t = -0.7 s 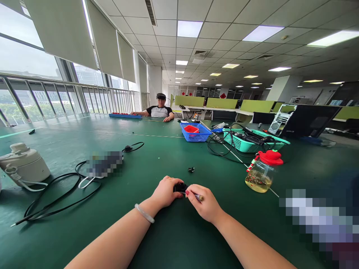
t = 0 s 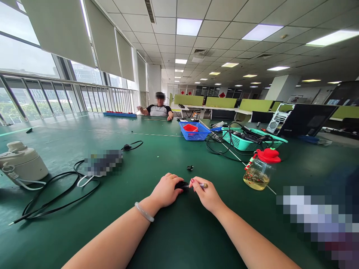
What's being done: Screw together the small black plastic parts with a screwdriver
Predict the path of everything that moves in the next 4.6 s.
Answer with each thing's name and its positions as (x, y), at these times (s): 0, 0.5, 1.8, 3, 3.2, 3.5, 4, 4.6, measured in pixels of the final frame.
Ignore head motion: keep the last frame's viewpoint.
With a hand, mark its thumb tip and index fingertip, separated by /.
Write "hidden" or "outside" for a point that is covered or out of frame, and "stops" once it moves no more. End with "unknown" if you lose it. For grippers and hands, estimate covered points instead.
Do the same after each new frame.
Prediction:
small clear-handled screwdriver: (198, 185) (205, 171) (200, 180) (199, 179) (201, 178) (201, 179) stops
square black plastic housing: (182, 186) (181, 187) (177, 184) (179, 185) (178, 183) (160, 194) (124, 203) (66, 218)
small black plastic insert: (190, 167) (190, 167) (183, 181) hidden hidden hidden hidden (66, 213)
left hand: (182, 190)/(185, 182) (172, 179)/(179, 171) (180, 186)/(180, 177) (181, 188)/(183, 185) (179, 185)/(180, 182) (160, 196)/(162, 194) unknown
right hand: (192, 179)/(191, 190) (202, 171)/(201, 169) (201, 173)/(197, 181) (204, 172)/(198, 180) stops

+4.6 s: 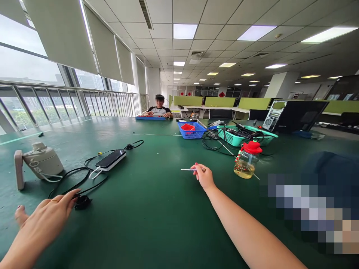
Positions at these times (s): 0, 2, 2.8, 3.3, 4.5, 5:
small clear-handled screwdriver: (192, 170) (192, 170) (191, 170) (193, 168) (197, 165) (198, 165)
square black plastic housing: (82, 203) (85, 200) (85, 202) (172, 176) (177, 179) (177, 179)
left hand: (72, 196)/(79, 191) (80, 199)/(79, 201) (88, 196)/(85, 195) (169, 177)/(173, 176) unknown
right hand: (195, 162)/(191, 170) (194, 163)/(190, 170) (194, 162)/(190, 170) (190, 167)/(190, 169) (205, 159)/(201, 164) (206, 159)/(202, 164)

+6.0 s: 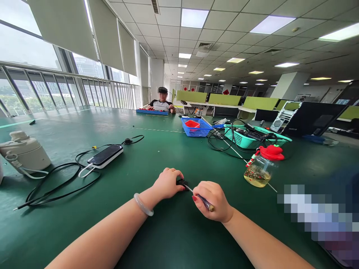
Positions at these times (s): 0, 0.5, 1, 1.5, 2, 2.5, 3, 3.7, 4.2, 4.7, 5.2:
small clear-handled screwdriver: (199, 198) (196, 201) (190, 209) (191, 208) (192, 205) (194, 204) (199, 197) (194, 200) (196, 196) (196, 193) (193, 197)
right hand: (195, 195)/(195, 199) (192, 200)/(193, 204) (183, 212)/(189, 212) (184, 208)/(190, 212) (186, 203)/(189, 207) (187, 202)/(192, 207) (191, 194)/(193, 201) (186, 202)/(190, 203) (191, 194)/(190, 198) (192, 190)/(193, 196) (187, 198)/(191, 200)

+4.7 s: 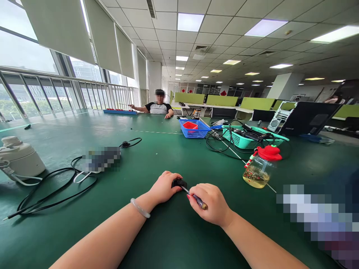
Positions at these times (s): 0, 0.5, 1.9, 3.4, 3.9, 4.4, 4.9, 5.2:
small clear-handled screwdriver: (195, 197) (192, 201) (195, 196) (199, 181) (201, 183) (196, 180) (195, 184) (193, 188)
small black plastic insert: (181, 182) (181, 181) (182, 179) (187, 176) stops
left hand: (180, 188)/(183, 179) (180, 187)/(182, 179) (180, 188)/(182, 179) (180, 191)/(183, 180) (180, 191)/(182, 179) (183, 194)/(183, 180) (183, 197)/(184, 180) (184, 197)/(185, 182)
right hand: (191, 194)/(192, 200) (186, 202)/(190, 204) (191, 195)/(192, 200) (196, 176)/(195, 182) (199, 179)/(200, 183) (196, 182)/(195, 171) (197, 186)/(191, 180) (193, 188)/(189, 186)

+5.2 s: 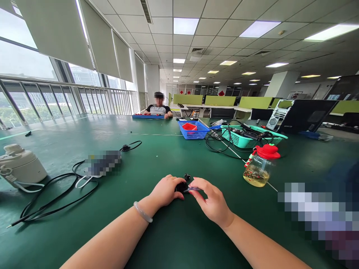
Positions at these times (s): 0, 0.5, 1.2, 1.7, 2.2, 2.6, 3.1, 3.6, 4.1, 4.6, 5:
small clear-handled screwdriver: (194, 189) (190, 193) (195, 184) (203, 173) (201, 174) (201, 175) (199, 181) (206, 180) (203, 184) stops
square black plastic housing: (181, 188) (180, 188) (181, 186) (182, 188) (182, 188) (182, 189) (181, 188) (181, 190) (181, 189) (176, 192) (117, 199)
small black plastic insert: (187, 177) (187, 177) (187, 177) (187, 177) (187, 177) (187, 177) (183, 185) (183, 188) (183, 188) (179, 191) (120, 197)
left hand: (185, 198)/(186, 183) (186, 196)/(187, 184) (184, 192)/(186, 181) (173, 182)/(178, 171) (178, 181)/(180, 179) (183, 192)/(187, 189) (186, 192)/(184, 176) (186, 194)/(186, 187) (186, 193)/(185, 187) (183, 194)/(179, 190) (125, 199)/(122, 196)
right hand: (194, 189)/(189, 187) (192, 192)/(183, 192) (196, 183)/(192, 179) (207, 174)/(204, 171) (205, 175)/(202, 173) (205, 176)/(201, 173) (203, 180)/(200, 178) (210, 171)/(210, 169) (198, 185)/(194, 178) (211, 169)/(202, 179) (209, 169)/(202, 179)

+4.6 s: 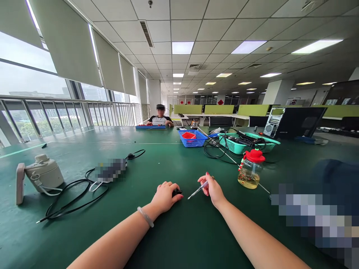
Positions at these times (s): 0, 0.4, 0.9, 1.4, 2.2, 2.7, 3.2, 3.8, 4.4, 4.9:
square black plastic housing: (177, 194) (126, 200) (93, 204) (89, 213) stops
small black plastic insert: (179, 192) (128, 198) (109, 203) (87, 210) hidden hidden hidden hidden hidden hidden
left hand: (182, 196)/(179, 192) (132, 201)/(129, 199) (103, 201)/(94, 207) (84, 193)/(83, 191) (86, 203)/(90, 197) (88, 205)/(92, 201) (88, 206)/(94, 198) (91, 205)/(96, 198) (89, 207)/(96, 198) (91, 209)/(96, 200)

